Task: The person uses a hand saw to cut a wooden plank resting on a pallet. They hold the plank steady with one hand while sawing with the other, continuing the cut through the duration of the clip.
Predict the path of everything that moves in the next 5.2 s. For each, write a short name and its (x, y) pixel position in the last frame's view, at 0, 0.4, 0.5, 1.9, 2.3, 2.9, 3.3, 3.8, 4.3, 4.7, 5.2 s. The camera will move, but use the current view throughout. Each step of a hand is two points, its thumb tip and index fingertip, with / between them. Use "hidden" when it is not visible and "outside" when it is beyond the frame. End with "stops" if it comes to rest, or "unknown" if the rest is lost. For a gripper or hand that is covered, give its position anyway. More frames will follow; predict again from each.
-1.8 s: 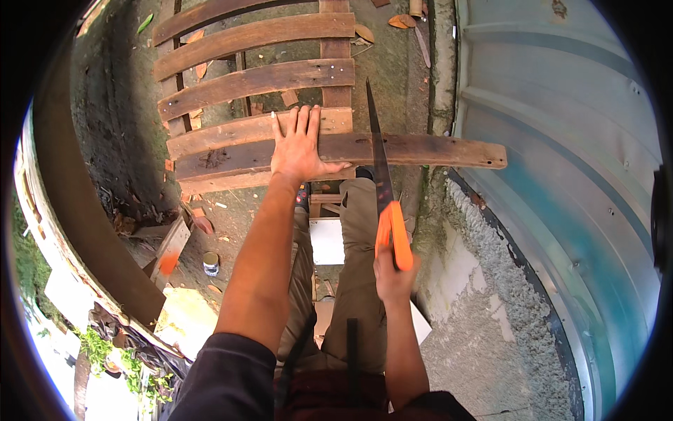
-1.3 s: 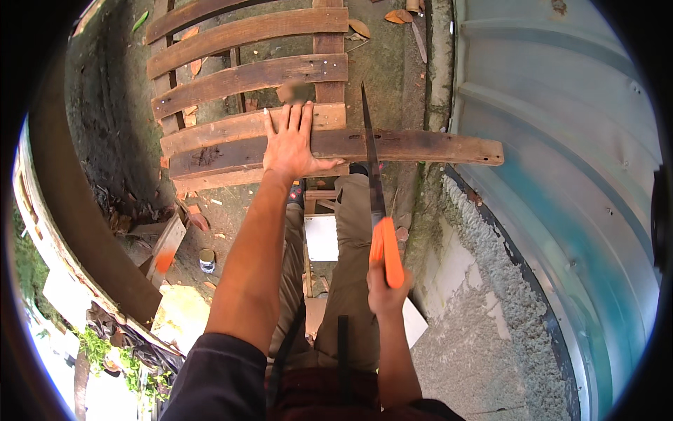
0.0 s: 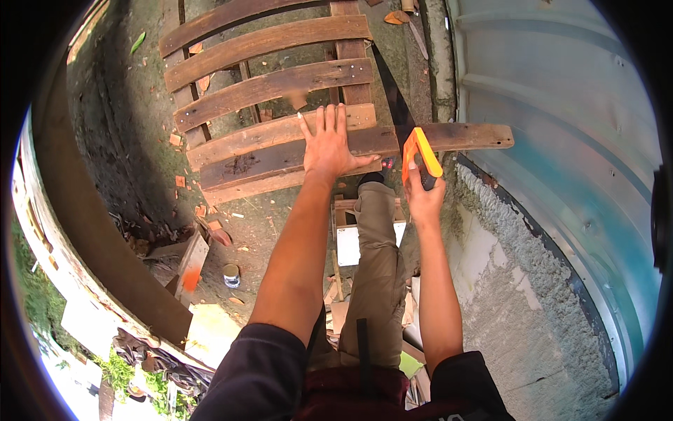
hand saw with orange handle: (405, 128) (413, 234) (413, 218) (409, 192) (414, 234) (413, 220) (412, 232) (413, 234) (415, 233) (402, 162) (396, 116)
left hand: (375, 159)/(338, 103) (367, 158)/(334, 104) stops
right hand: (410, 161)/(409, 175) (415, 276)/(413, 275) (415, 264)/(413, 265) (407, 244)/(407, 252) (412, 292)/(412, 297) (413, 265)/(414, 278) (411, 286)/(413, 292) (411, 283)/(413, 292) (412, 283)/(414, 284) (399, 218)/(401, 223) (395, 156)/(395, 170)

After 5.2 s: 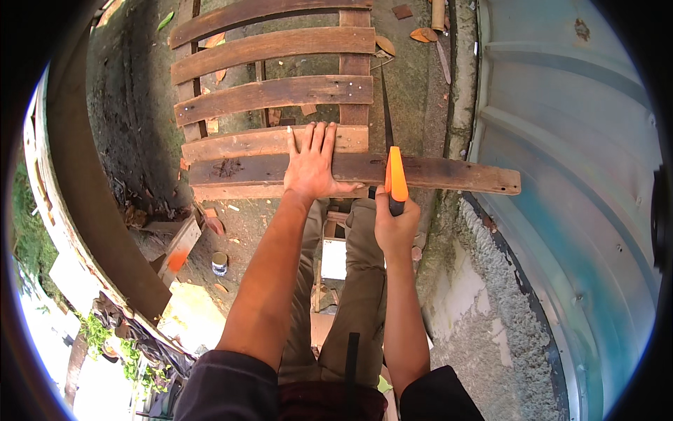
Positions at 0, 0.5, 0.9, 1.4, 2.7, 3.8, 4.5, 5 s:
hand saw with orange handle: (391, 144) (391, 238) (393, 181) (395, 158) (383, 286) (395, 263) (386, 168) (392, 163)
right hand: (381, 187)/(380, 201) (381, 289)/(378, 295) (380, 243)/(379, 248) (383, 225)/(381, 231) (373, 338)/(370, 340) (389, 315)/(383, 318) (375, 227)/(374, 231) (382, 220)/(381, 236)

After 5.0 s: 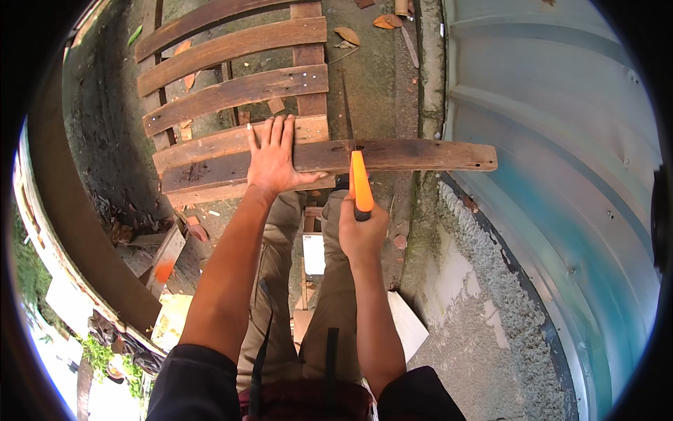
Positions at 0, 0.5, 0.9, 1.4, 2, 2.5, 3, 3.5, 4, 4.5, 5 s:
hand saw with orange handle: (353, 149) (356, 140) (364, 228) (366, 232) (354, 168) (344, 174) (346, 206) (351, 175) (354, 170) (356, 176) (359, 238)
long dark wooden plank: (328, 156) (320, 158) (319, 161) (324, 159) (330, 157) (336, 157) (336, 157) (334, 158) (323, 146) (326, 129) (325, 130)
right hand: (349, 209)/(351, 226) (353, 207)/(353, 217) (363, 287)/(359, 290) (365, 290)/(361, 299) (347, 234)/(349, 236) (335, 242)/(342, 240) (342, 271)/(345, 267) (343, 233)/(345, 239) (344, 222)/(348, 222) (345, 202)/(346, 198) (354, 267)/(354, 265)

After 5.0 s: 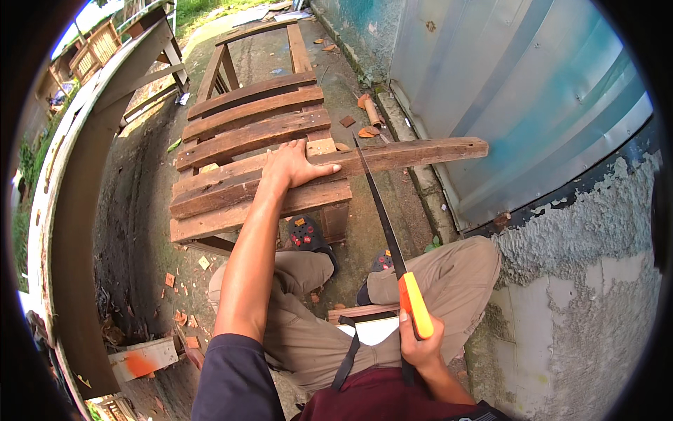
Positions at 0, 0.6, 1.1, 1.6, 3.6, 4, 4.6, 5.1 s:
hand saw with orange handle: (394, 250) (378, 229) (385, 254) (379, 249) (382, 211) (384, 254) (380, 212) (384, 215)
right hand: (401, 305)/(401, 307) (379, 282)/(380, 275) (389, 309)/(389, 301) (378, 311)/(378, 313) (385, 271)/(388, 285) (386, 308)/(388, 315) (380, 270)/(381, 279) (386, 275)/(387, 284)

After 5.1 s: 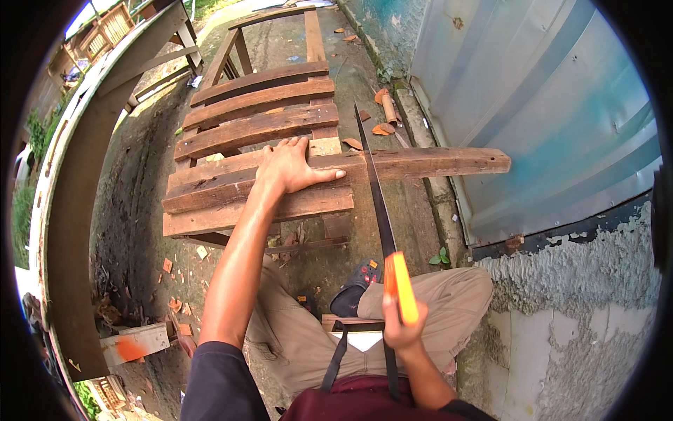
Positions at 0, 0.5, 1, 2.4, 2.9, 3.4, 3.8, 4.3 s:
hand saw with orange handle: (386, 232) (380, 258) (382, 277) (366, 252) (381, 261) (382, 255) (393, 250) (396, 247)
long dark wooden plank: (339, 166) (338, 167) (339, 167) (345, 160) (349, 155) (342, 161) (336, 165) (330, 165)
left hand: (340, 178)/(300, 138) (337, 178)/(299, 139) (335, 178)/(298, 139) (332, 179)/(306, 153) (329, 174)/(302, 150) (337, 172)/(308, 150) (344, 171)/(319, 151) (361, 170)/(348, 145)
right hand: (380, 298)/(381, 306) (378, 321)/(379, 326) (382, 331)/(380, 334) (361, 316)/(369, 306) (374, 329)/(382, 315) (377, 322)/(384, 311) (393, 320)/(393, 305) (405, 332)/(404, 302)

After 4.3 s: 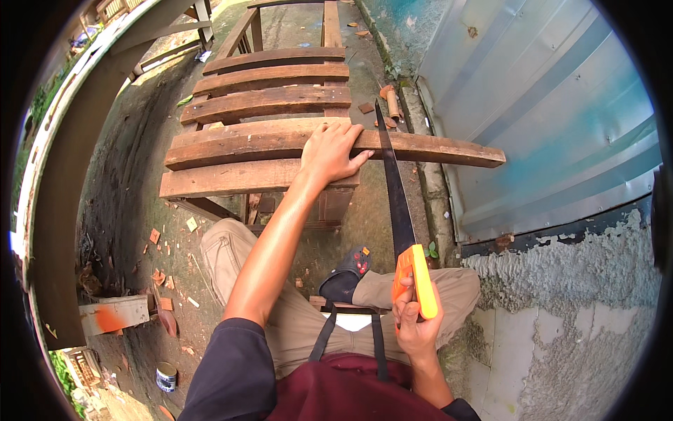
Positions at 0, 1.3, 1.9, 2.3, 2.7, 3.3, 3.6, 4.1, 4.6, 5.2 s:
hand saw with orange handle: (402, 221) (394, 187) (395, 206) (388, 160) (390, 134) (392, 140) (399, 220) (399, 226) (400, 225) (389, 161)
right hand: (408, 304)/(404, 278) (394, 244)/(394, 249) (387, 265)/(389, 262) (387, 212)/(385, 215) (382, 181)/(382, 190) (387, 189)/(383, 199) (394, 283)/(396, 275) (388, 278)/(393, 278) (395, 285)/(395, 279) (386, 211)/(386, 217)

